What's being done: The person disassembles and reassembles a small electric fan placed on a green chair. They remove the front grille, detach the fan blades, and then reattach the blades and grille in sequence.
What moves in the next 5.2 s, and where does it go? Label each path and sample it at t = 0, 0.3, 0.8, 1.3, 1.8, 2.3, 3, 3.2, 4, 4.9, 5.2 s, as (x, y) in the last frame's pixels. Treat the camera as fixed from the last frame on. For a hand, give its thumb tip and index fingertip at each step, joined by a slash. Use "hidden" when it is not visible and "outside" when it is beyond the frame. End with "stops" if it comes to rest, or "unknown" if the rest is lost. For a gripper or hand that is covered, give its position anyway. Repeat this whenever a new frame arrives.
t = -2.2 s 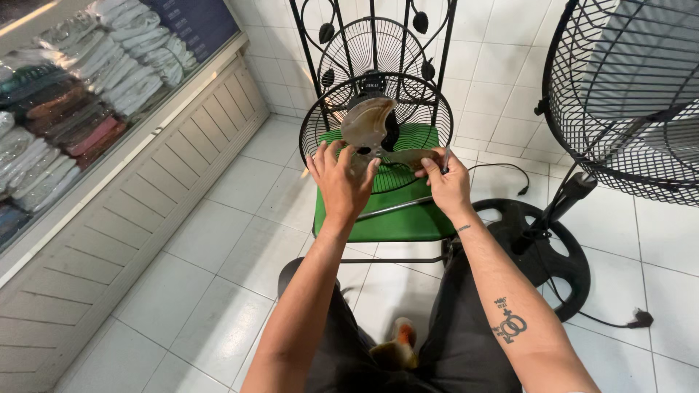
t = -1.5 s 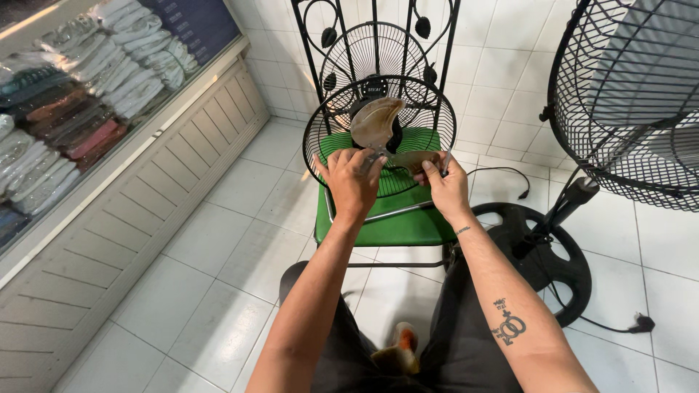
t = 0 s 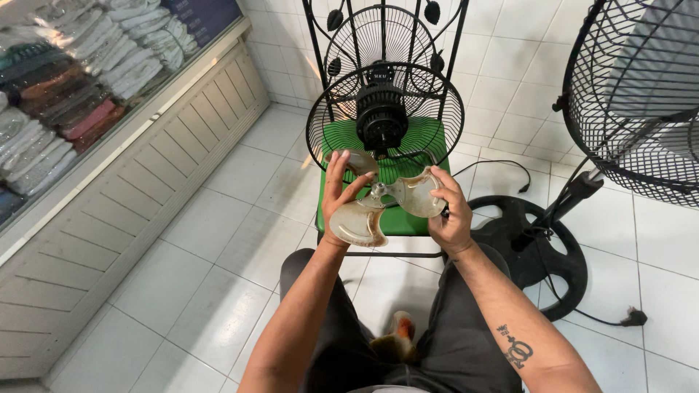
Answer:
three-blade metal fan propeller: (380, 192) (385, 183) (401, 201) (396, 196) (387, 148) (384, 142) (386, 138) (384, 136) (380, 138) stops
black-handled screwdriver: hidden (448, 200) (466, 201) (453, 195) (448, 165) (443, 161) (478, 109) (465, 125) (462, 131) (463, 80) (457, 66)
left hand: (384, 198)/(370, 175) (380, 185)/(374, 176) (393, 205)/(390, 198) (385, 195)/(383, 188) (383, 151)/(376, 151) (379, 146)/(374, 143) (380, 142)/(371, 137) (379, 140)/(357, 128) (373, 147)/(358, 139) (299, 78)/(301, 71) (326, 64)/(323, 56)
right hand: (429, 198)/(435, 189) (432, 188)/(441, 178) (439, 188)/(460, 171) (437, 182)/(450, 167) (430, 154)/(439, 150) (425, 150)/(433, 146) (448, 106)/(468, 86) (447, 125)/(446, 128) (446, 133)/(442, 130) (446, 75)/(443, 80) (438, 57)/(442, 53)

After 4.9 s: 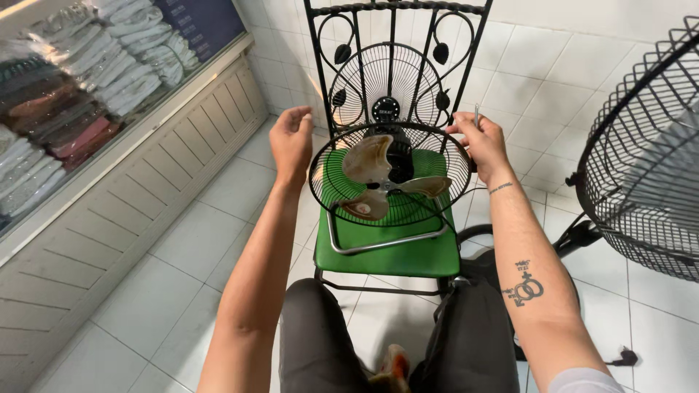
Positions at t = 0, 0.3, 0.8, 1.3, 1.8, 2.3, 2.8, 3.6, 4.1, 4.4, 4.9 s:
round black front grille: (386, 107) (386, 107) (387, 104) (387, 88) (402, 22) (412, 146) (411, 207) (409, 210) (408, 207) (405, 207) (400, 205)
black-handled screwdriver: (476, 122) (469, 105) (446, 113) (471, 82) (547, 33) (537, 139) (507, 209) (495, 225) (492, 227) (492, 228) (486, 221)
left hand: (308, 114)/(310, 106) (335, 96)/(332, 86) (353, 101)/(329, 81) (351, 87)/(328, 63) (329, 31)/outside (341, 136)/(293, 83) (357, 206)/(322, 169) (360, 212)/(328, 175) (360, 211)/(330, 170) (355, 211)/(325, 172) (353, 208)/(316, 172)
right hand: (459, 117)/(455, 120) (450, 95)/(453, 90) (426, 116)/(440, 104) (443, 85)/(460, 63) (516, 5)/outside (513, 118)/(526, 83) (487, 198)/(497, 169) (481, 207)/(492, 180) (479, 209)/(488, 183) (478, 210)/(486, 185) (469, 213)/(488, 187)

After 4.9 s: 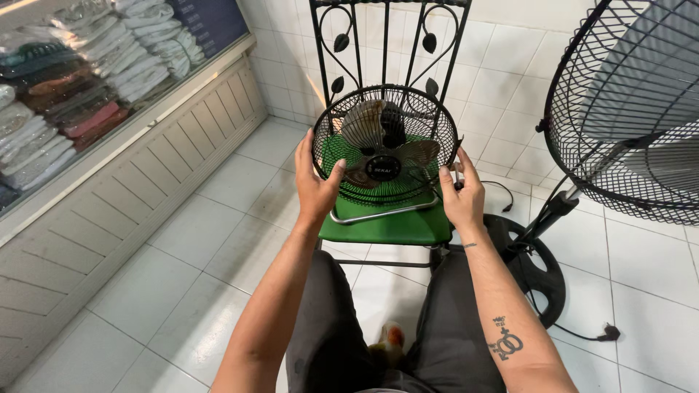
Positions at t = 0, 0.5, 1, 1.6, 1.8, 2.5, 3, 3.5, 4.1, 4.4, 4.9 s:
round black front grille: (383, 162) (386, 159) (384, 160) (383, 159) (382, 158) (382, 160) (384, 160) (393, 127) (413, 128) (410, 153) (391, 158)
black-handled screwdriver: (458, 178) (470, 162) (472, 144) (471, 156) (458, 184) (455, 177) (469, 170) (457, 170) (471, 176) (484, 178) (482, 154)
left hand: (342, 162)/(311, 129) (318, 147)/(313, 130) (314, 143)/(307, 134) (312, 140)/(306, 130) (302, 144)/(299, 129) (370, 206)/(368, 197) (358, 206)/(322, 181) (316, 191)/(331, 184) (346, 190)/(363, 201) (322, 190)/(324, 174) (323, 162)/(309, 139)
right hand: (443, 170)/(459, 149) (457, 151)/(464, 138) (457, 135)/(456, 141) (465, 137)/(462, 137) (459, 157)/(453, 164) (453, 162)/(455, 150) (468, 149)/(463, 154) (462, 145)/(447, 157) (478, 155)/(461, 165) (488, 158)/(472, 167) (476, 143)/(464, 156)

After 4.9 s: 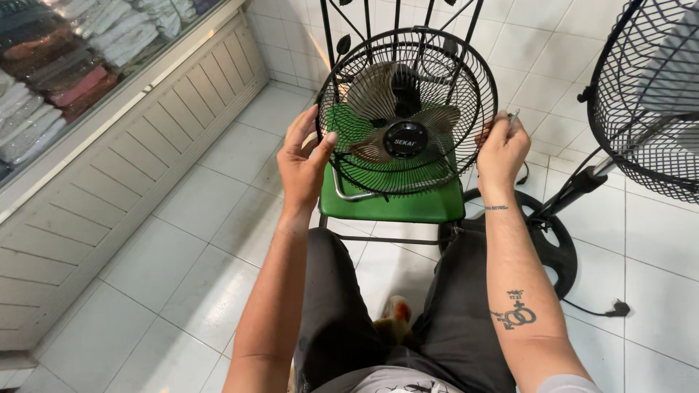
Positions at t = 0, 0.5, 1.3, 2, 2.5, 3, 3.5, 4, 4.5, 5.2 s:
black-handled screwdriver: (509, 127) (504, 126) (504, 122) (505, 127) (491, 127) stops
left hand: (331, 136)/(315, 109) (330, 140)/(318, 118) (330, 141)/(314, 116) (330, 147)/(314, 122) (332, 143)/(314, 120) (332, 137)/(306, 115) (345, 136)/(301, 107) (325, 117)/(308, 99) (317, 107)/(315, 104) (313, 108)/(309, 100)
right hand: (503, 114)/(488, 128) (498, 115)/(485, 132) (495, 110)/(484, 130) (496, 116)/(483, 133) (486, 115)/(479, 131) (482, 118)/(485, 123) (481, 117)/(481, 119) (486, 112)/(482, 115) stops

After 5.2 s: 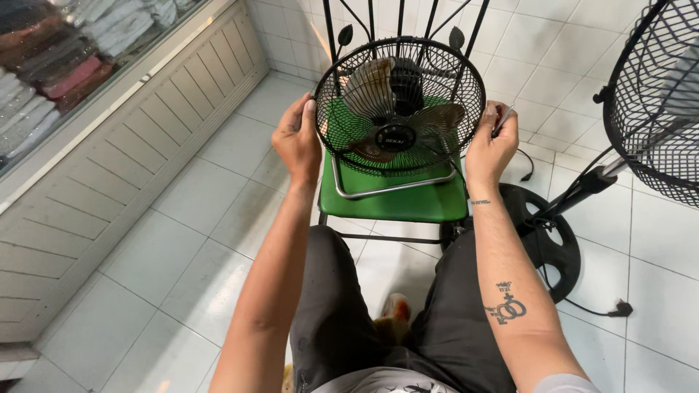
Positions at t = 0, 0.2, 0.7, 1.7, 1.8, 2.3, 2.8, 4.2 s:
black-handled screwdriver: (500, 123) (500, 124) (499, 123) (485, 134) (486, 133) (487, 133) (489, 103) hidden
left hand: (310, 104)/(306, 94) (352, 121)/(303, 95) (357, 123)/(307, 95) (422, 105)/(404, 32) (423, 104)/(403, 30) (428, 105)/(403, 30) (349, 163)/(347, 165) (363, 157)/(362, 162)
right hand: (491, 106)/(484, 111) (491, 107)/(486, 110) (490, 108)/(483, 109) (482, 103)/(474, 113) (482, 102)/(474, 113) (479, 100)/(479, 113) (443, 108)/(491, 69) (429, 108)/(459, 68)

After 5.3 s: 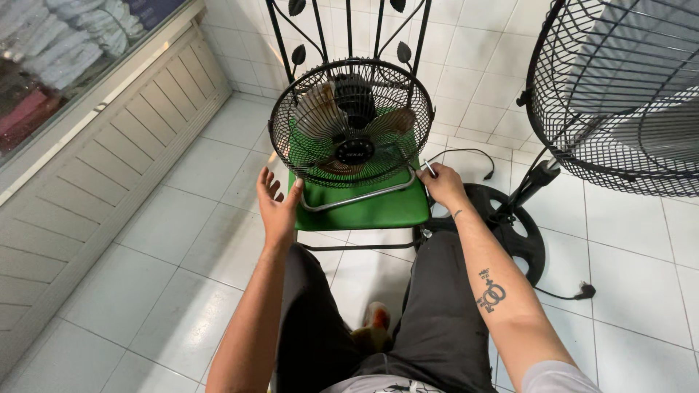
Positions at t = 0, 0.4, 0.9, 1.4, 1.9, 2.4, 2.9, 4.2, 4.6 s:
three-blade metal fan propeller: (353, 133) (353, 133) (357, 122) (362, 109) (363, 92) (378, 80) (374, 74) (370, 74) (362, 84)
round black front grille: (354, 142) (354, 141) (366, 129) (381, 108) (373, 93) (394, 83) (389, 78) (372, 60) (374, 80)
small black fan body with chrome stand: (355, 116) (354, 115) (353, 107) (336, 102) (325, 103) (341, 100) (335, 96) (345, 103) (334, 116)
black-handled screwdriver: (429, 170) (426, 179) (423, 160) (408, 147) (404, 154) (399, 161) (395, 168) (402, 147) (386, 170)
left hand: (300, 183)/(265, 168) (326, 209)/(296, 176) (339, 209)/(327, 201) (332, 207)/(317, 182) (360, 198)/(343, 195) (362, 190)/(351, 187) (328, 111)/(306, 68) (374, 197)/(338, 164) (387, 201)/(334, 171)
right hand: (419, 173)/(425, 176) (413, 183)/(428, 183) (407, 162)/(422, 170) (392, 154)/(412, 146) (369, 150)/(376, 147) (404, 137)/(411, 137) (389, 168)/(395, 163) (400, 152)/(406, 147) (388, 175)/(403, 169)

